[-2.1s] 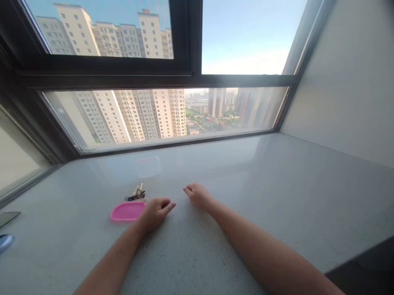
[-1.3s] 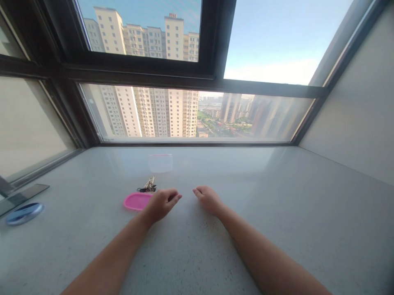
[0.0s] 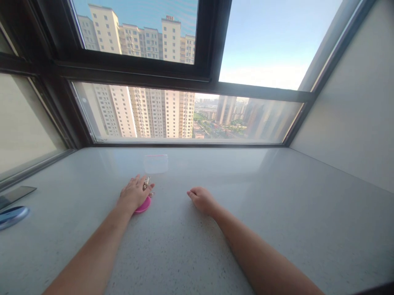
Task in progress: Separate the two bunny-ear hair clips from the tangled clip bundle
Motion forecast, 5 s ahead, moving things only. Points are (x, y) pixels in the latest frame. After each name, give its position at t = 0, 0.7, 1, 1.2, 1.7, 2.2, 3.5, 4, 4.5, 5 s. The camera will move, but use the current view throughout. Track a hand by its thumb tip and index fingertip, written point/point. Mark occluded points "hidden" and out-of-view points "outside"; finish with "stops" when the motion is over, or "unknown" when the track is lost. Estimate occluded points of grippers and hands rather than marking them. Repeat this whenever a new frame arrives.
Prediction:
pink oval lid: (140, 205) (144, 207) (146, 210) (149, 213) (159, 223) (163, 229) (165, 223) stops
pile of hair clips: (147, 186) (154, 191) (156, 191) (159, 192) (173, 198) (179, 204) stops
left hand: (153, 184)/(145, 177) (158, 188)/(153, 179) (162, 191)/(156, 180) (165, 194)/(160, 181) (179, 202)/(177, 188) (187, 209)/(186, 192) (177, 196)/(176, 185) (166, 191)/(152, 183) (174, 196)/(163, 186) (181, 198)/(178, 188)

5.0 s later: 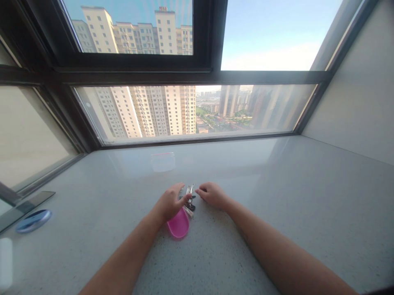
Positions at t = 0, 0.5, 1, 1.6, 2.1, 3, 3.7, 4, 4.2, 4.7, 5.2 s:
pink oval lid: (178, 223) (178, 223) (178, 223) (178, 223) (183, 225) (189, 221) (185, 217) stops
clear plastic container: (163, 161) (163, 161) (163, 161) (163, 161) (163, 161) (163, 161) (163, 161) (163, 161) (163, 161) (163, 161) (186, 164)
left hand: (191, 195)/(187, 185) (184, 192)/(181, 180) (183, 193)/(178, 183) (197, 203)/(195, 188) (188, 224)/(196, 190) (192, 207)/(195, 209) (187, 196)/(190, 198) (185, 196)/(189, 195) (185, 196)/(188, 193) (190, 202)/(187, 203) (192, 211)/(189, 207)
right hand: (196, 191)/(203, 198) (197, 191)/(203, 198) (196, 191)/(203, 198) (197, 191)/(203, 198) (196, 191)/(203, 198) (198, 191)/(204, 197) (197, 192)/(204, 198) (198, 189)/(202, 194) (195, 183)/(197, 184) (168, 170)/(165, 162) (194, 167)/(193, 167)

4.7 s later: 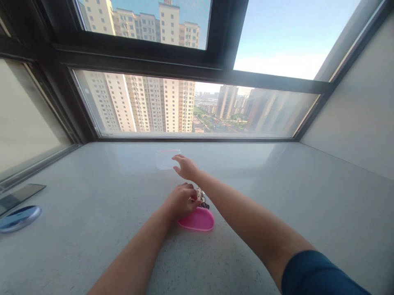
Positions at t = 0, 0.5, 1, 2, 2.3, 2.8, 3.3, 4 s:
pink oval lid: (196, 219) (198, 220) (200, 220) (186, 195) (183, 200) stops
clear plastic container: (168, 159) (193, 163) (212, 168) stops
bunny-ear hair clip: hidden hidden hidden hidden hidden (214, 193) (214, 189) (210, 186)
left hand: (201, 202)/(198, 203) (204, 212)/(200, 208) (198, 205)/(197, 210) (177, 188)/(179, 190) (208, 206)/(207, 196) (202, 205)/(207, 204) (202, 198)/(206, 197) (198, 192)/(197, 186)
right hand: (175, 167)/(172, 159) (203, 166)/(200, 166) (224, 173)/(220, 169) (215, 191)/(210, 192) (216, 189)/(213, 186) (218, 196)/(214, 193) (220, 193)/(214, 190) (214, 190)/(213, 192)

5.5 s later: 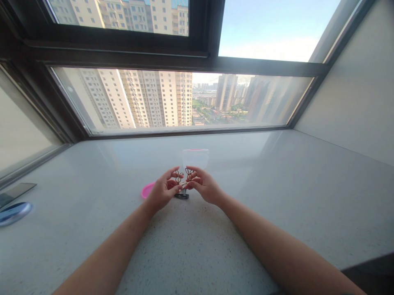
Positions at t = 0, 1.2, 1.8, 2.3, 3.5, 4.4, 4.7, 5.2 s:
left hand: (182, 186)/(180, 168) (183, 185)/(177, 167) (182, 186)/(177, 167) (183, 188)/(179, 169) (183, 190)/(180, 170) (183, 186)/(181, 183) (182, 183)/(181, 182) (182, 181)/(180, 188)
right hand: (189, 184)/(187, 169) (189, 185)/(189, 168) (188, 188)/(189, 171) (188, 189)/(190, 171) (189, 189)/(189, 172) (188, 188)/(186, 183) (190, 183)/(186, 179) (187, 185)/(186, 184)

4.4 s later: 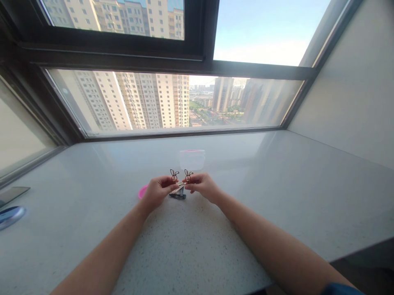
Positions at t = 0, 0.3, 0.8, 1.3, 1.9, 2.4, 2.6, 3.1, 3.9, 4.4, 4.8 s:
bunny-ear hair clip: (174, 175) (175, 172) (176, 173) (183, 181) (168, 171) (159, 168) (158, 169) (167, 170) stops
bunny-ear hair clip: (188, 175) (189, 175) (189, 174) (187, 178) (194, 168) (196, 167) (199, 167) (193, 167) (201, 164) (195, 167) (195, 167)
left hand: (180, 187)/(178, 184) (179, 184)/(178, 183) (179, 182)/(177, 188) (187, 192)/(188, 197) (174, 178)/(170, 188) (162, 176)/(161, 188) (162, 176)/(161, 188) (168, 177)/(166, 188) stops
right hand: (185, 188)/(183, 183) (187, 183)/(183, 179) (184, 186)/(183, 184) (184, 187)/(186, 195) (190, 175)/(193, 184) (194, 174)/(197, 183) (195, 174)/(196, 182) (191, 174)/(194, 183) (198, 171)/(200, 180) (193, 174)/(197, 182) (192, 175)/(197, 182)

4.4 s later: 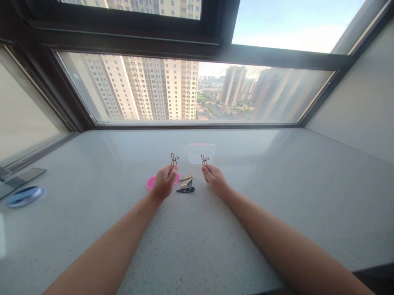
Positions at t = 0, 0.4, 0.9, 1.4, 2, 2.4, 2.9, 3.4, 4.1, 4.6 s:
bunny-ear hair clip: (204, 161) (204, 161) (201, 163) (202, 163) (200, 164) (197, 165) (197, 167) (189, 177) (198, 169) (200, 170)
left hand: (176, 167)/(173, 178) (177, 169)/(174, 179) (178, 169)/(174, 178) (178, 169)/(174, 178) (179, 170)/(176, 179) (177, 169)/(176, 179) (177, 169)/(175, 180) (182, 171)/(181, 181) stops
right hand: (202, 168)/(206, 176) (201, 168)/(205, 176) (199, 171)/(200, 177) (201, 171)/(203, 178) (199, 171)/(203, 180) (197, 173)/(200, 180) (200, 171)/(204, 182) (192, 183)/(194, 189) (196, 176)/(199, 185) (200, 176)/(202, 183)

